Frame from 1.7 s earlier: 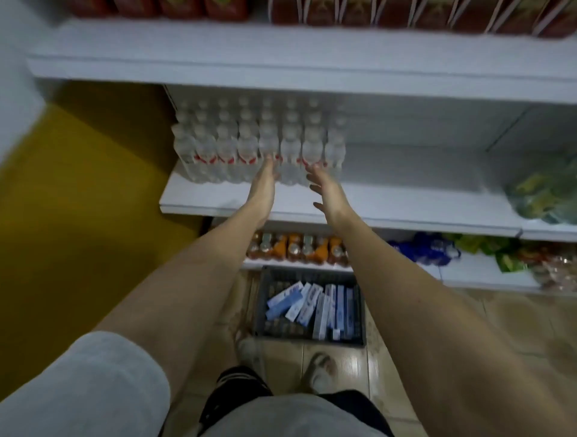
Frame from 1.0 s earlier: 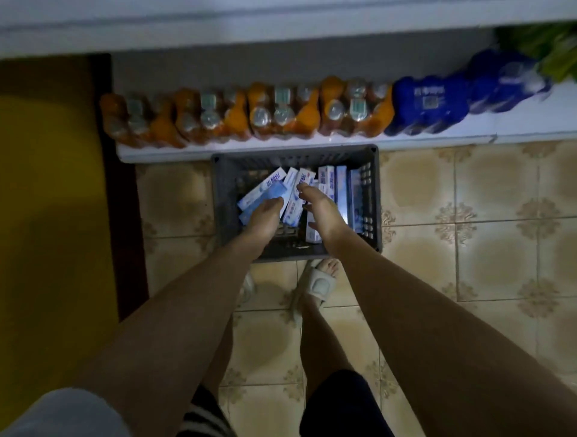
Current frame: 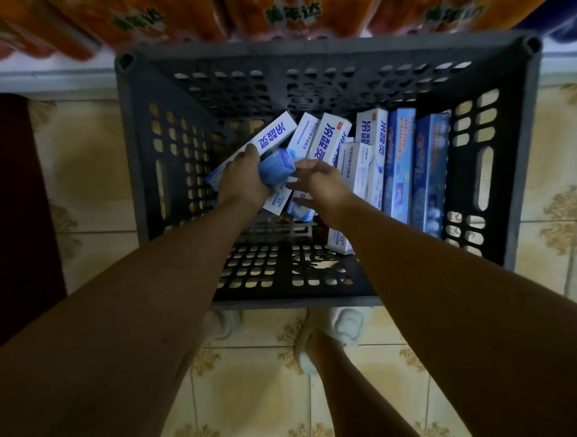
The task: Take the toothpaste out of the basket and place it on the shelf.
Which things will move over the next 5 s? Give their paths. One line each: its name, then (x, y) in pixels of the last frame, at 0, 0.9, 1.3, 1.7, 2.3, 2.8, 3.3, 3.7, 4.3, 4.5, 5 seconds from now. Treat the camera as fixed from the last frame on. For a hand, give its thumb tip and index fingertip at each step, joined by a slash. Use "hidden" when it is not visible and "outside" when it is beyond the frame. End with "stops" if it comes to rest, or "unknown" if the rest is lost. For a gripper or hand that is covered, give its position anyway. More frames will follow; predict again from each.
blue Crest toothpaste box: (270, 170) (213, 89) hidden hidden hidden hidden hidden hidden hidden hidden hidden
right hand: (301, 178)/(293, 171) (303, 177)/(271, 153) unknown

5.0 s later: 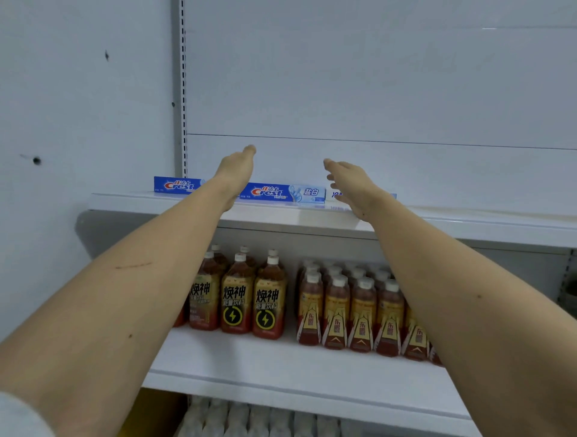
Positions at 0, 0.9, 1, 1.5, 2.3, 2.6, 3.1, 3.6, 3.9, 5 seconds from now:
left hand: (251, 147)/(252, 160) (262, 324)/(271, 319) (265, 362)/(273, 355) outside outside outside outside outside outside outside
right hand: (325, 162)/(325, 170) (356, 329)/(332, 325) (356, 374)/(333, 369) outside outside outside outside outside outside outside

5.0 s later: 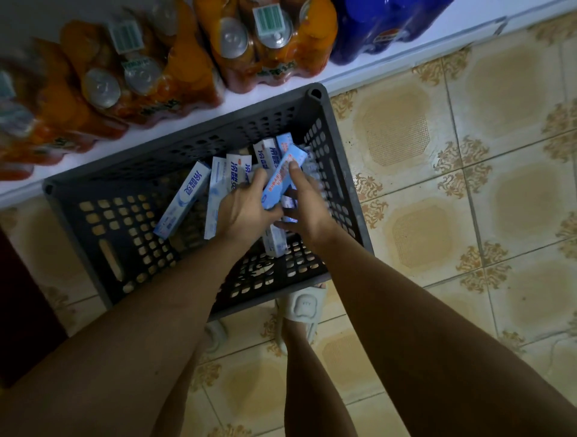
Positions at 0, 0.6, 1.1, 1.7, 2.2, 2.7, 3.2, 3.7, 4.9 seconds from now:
blue Crest toothpaste box: (283, 178) (247, 188) hidden hidden hidden hidden hidden hidden hidden
left hand: (279, 201)/(264, 183) (218, 134)/(239, 184) unknown
right hand: (289, 168)/(287, 174) (272, 152)/(255, 168) unknown

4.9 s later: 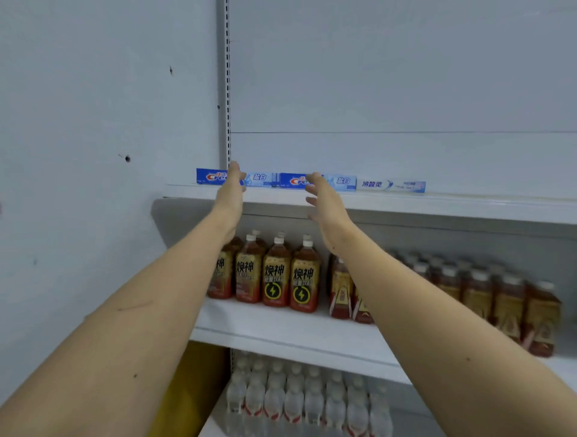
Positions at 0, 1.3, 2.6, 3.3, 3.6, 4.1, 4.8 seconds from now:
left hand: (236, 166)/(251, 177) outside outside outside outside outside outside
right hand: (316, 179)/(304, 183) outside outside outside outside outside outside

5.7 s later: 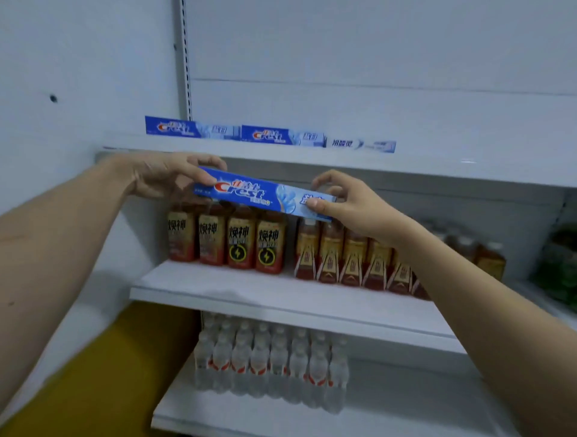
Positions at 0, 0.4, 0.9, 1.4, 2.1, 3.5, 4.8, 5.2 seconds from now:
blue Crest toothpaste box: (264, 194) (281, 125) (278, 136) stops
left hand: (216, 191)/(224, 172) (242, 125)/(236, 106) (256, 133)/(244, 122) (255, 133)/(243, 124) (236, 136)/(238, 128) outside outside unknown
right hand: (308, 201)/(312, 193) (321, 125)/(325, 116) (319, 137)/(314, 130) (322, 138)/(316, 138) (302, 141)/(292, 131) outside outside outside

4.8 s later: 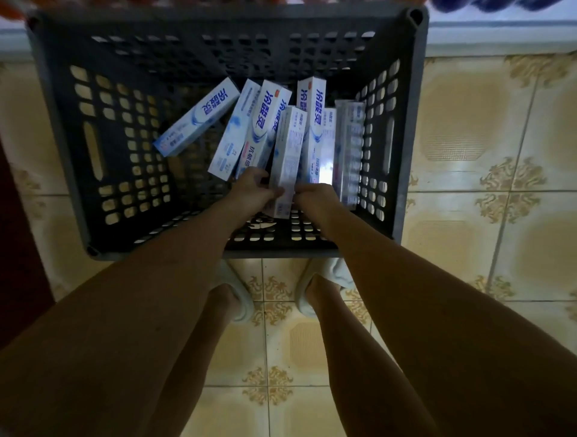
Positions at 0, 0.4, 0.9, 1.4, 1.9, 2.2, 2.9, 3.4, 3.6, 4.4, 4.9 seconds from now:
right hand: (294, 199)/(289, 194) (312, 178)/(297, 175) unknown

